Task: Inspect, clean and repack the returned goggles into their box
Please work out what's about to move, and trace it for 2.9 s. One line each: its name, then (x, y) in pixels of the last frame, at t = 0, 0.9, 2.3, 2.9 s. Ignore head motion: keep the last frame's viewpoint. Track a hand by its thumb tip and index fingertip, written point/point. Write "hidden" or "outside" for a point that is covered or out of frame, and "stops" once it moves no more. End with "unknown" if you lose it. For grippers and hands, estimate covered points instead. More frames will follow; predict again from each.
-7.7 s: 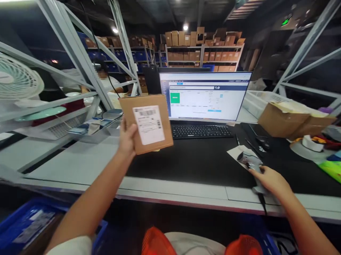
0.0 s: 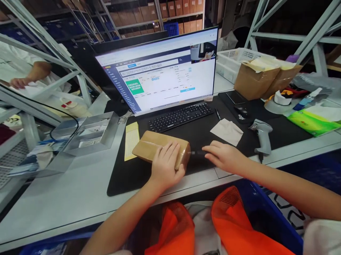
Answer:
small taped cardboard box: (160, 150) (161, 147) (144, 166) (164, 151)
black utility knife: (199, 153) (191, 158) (173, 139) (197, 167)
left hand: (180, 162)/(180, 144) (180, 161)/(180, 142) (113, 174)/(109, 163) (183, 170)/(176, 153)
right hand: (206, 153)/(202, 148) (200, 159)/(196, 153) (165, 144)/(165, 147) (206, 168)/(200, 159)

